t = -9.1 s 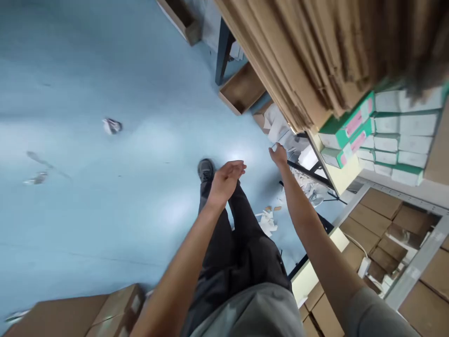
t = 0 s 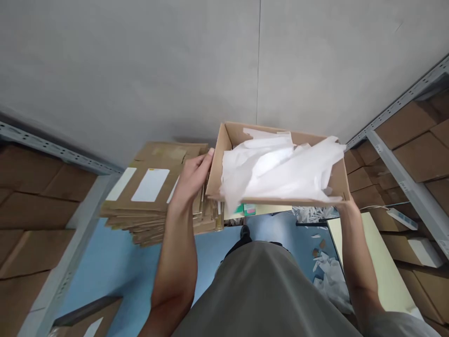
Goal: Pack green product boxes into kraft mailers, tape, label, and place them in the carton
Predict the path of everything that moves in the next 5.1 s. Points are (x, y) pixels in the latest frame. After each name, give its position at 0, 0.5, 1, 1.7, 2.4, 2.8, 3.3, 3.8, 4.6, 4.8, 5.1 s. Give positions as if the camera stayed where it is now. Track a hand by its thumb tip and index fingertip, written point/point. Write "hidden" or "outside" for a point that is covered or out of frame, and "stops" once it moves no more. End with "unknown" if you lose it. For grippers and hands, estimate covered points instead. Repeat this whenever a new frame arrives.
open brown cardboard box: (278, 167) (264, 144) (258, 147) (258, 147) (258, 147) (258, 147) hidden hidden hidden hidden hidden
white foam wrapping sheets: (279, 170) (264, 137) (255, 139) (255, 139) (255, 139) (255, 139) hidden hidden hidden hidden hidden
green and pink product box: hidden (248, 199) (248, 199) (251, 198) (275, 216) (341, 231) (416, 267) (433, 266) (422, 257) (425, 263) (420, 262)
left hand: (213, 151)/(214, 167) (218, 135)/(223, 138) (211, 165)/(211, 164) (250, 216)/(249, 217) (272, 230)/(271, 224) (328, 238)/(324, 226) (393, 257)/(384, 256) (411, 272)/(403, 246) (405, 266)/(391, 245) (407, 263)/(392, 251) (403, 264)/(392, 254)

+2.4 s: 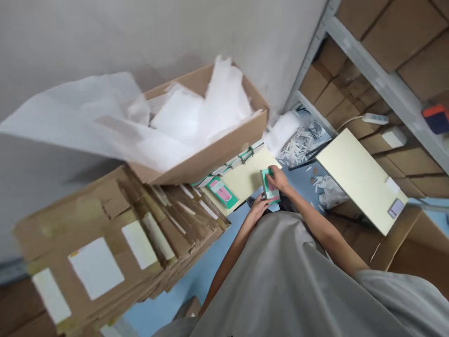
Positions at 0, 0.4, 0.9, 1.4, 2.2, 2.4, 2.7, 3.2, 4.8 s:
green and pink product box: (270, 184) (334, 166) (393, 160) (403, 152) (395, 149) (397, 152) (394, 153) (392, 152) (396, 155)
left hand: (274, 199)/(270, 192) (326, 178)/(317, 168) (376, 162)/(367, 163) (389, 165)/(380, 148) (384, 162)/(371, 151) (385, 160)/(372, 155) (383, 162)/(372, 158) (381, 161)/(368, 153) unknown
right hand: (267, 175)/(267, 169) (348, 154)/(347, 150) (420, 158)/(414, 154) (416, 148)/(425, 147) (409, 142)/(410, 140) (413, 144)/(409, 142) (411, 146)/(405, 142) (407, 144)/(403, 143) (384, 165)/(392, 159)

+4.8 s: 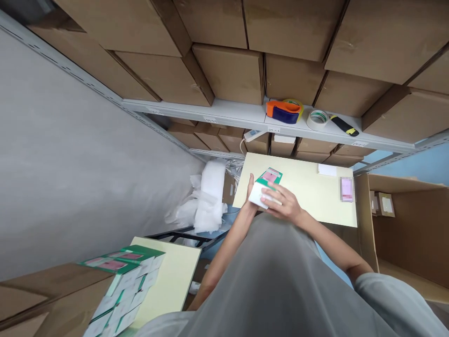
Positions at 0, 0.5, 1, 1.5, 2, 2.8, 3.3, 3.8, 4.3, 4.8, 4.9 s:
green and pink product box: (265, 188) (278, 165) (274, 168) (275, 168) (275, 171) (256, 193) (258, 185) (259, 176) (253, 170) (254, 166) (254, 166)
right hand: (264, 207)/(259, 201) (286, 147)/(287, 144) (288, 152)/(283, 157) (284, 150)/(281, 149) (280, 153)/(279, 152) (255, 207)/(253, 196) (253, 203)/(255, 183) (251, 162)/(261, 160) (250, 159)/(258, 157) (239, 188)/(241, 184) (231, 202)/(232, 198)

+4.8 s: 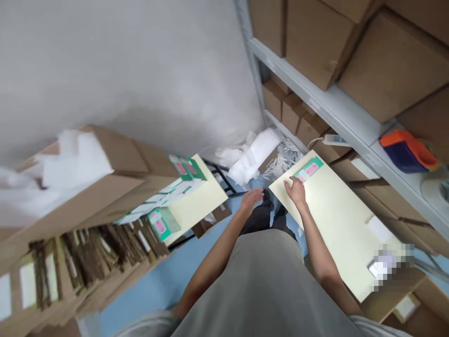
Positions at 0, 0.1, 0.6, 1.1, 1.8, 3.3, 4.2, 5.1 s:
kraft mailer with white labels: hidden outside outside outside outside (318, 217) (332, 226) (339, 222)
left hand: (261, 189)/(260, 190) (245, 197)/(244, 198) (151, 251)/(151, 252) outside outside unknown
right hand: (286, 182)/(288, 178) (273, 188)/(274, 184) (187, 230)/(190, 224) outside outside (336, 242)/(337, 240) (344, 244)/(353, 246) (359, 222)/(355, 221)

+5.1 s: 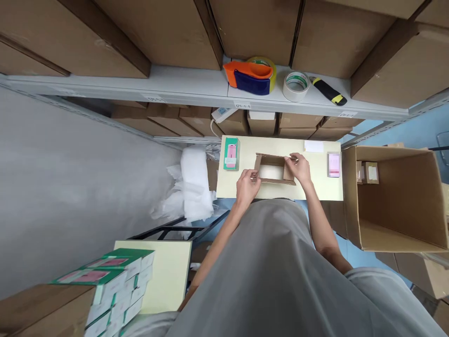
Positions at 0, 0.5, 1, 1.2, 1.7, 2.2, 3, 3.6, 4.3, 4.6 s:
kraft mailer with white labels: (274, 169) (274, 171) (275, 166) (275, 166) (274, 180) (276, 174) (271, 172) (271, 172) (271, 172) (267, 170)
orange and blue tape dispenser: (250, 76) (250, 76) (250, 76) (250, 76) (250, 76) (250, 76) (250, 76) (251, 77) (272, 161) (279, 160)
left hand: (258, 177)/(259, 174) (264, 170)/(258, 162) (263, 160)/(256, 154) (263, 160)/(258, 155) (263, 177)/(259, 174) (266, 170)/(261, 167) (250, 129)/(252, 129) (235, 135)/(237, 133) (262, 175)/(263, 172) (269, 170)/(268, 165)
right hand: (285, 156)/(288, 157) (291, 167)/(291, 170) (288, 167)/(292, 160) (288, 166)/(290, 161) (287, 176)/(286, 173) (290, 171)/(289, 167) (268, 114)/(274, 94) (251, 89)/(257, 75) (263, 169)/(264, 163) (270, 168)/(272, 167)

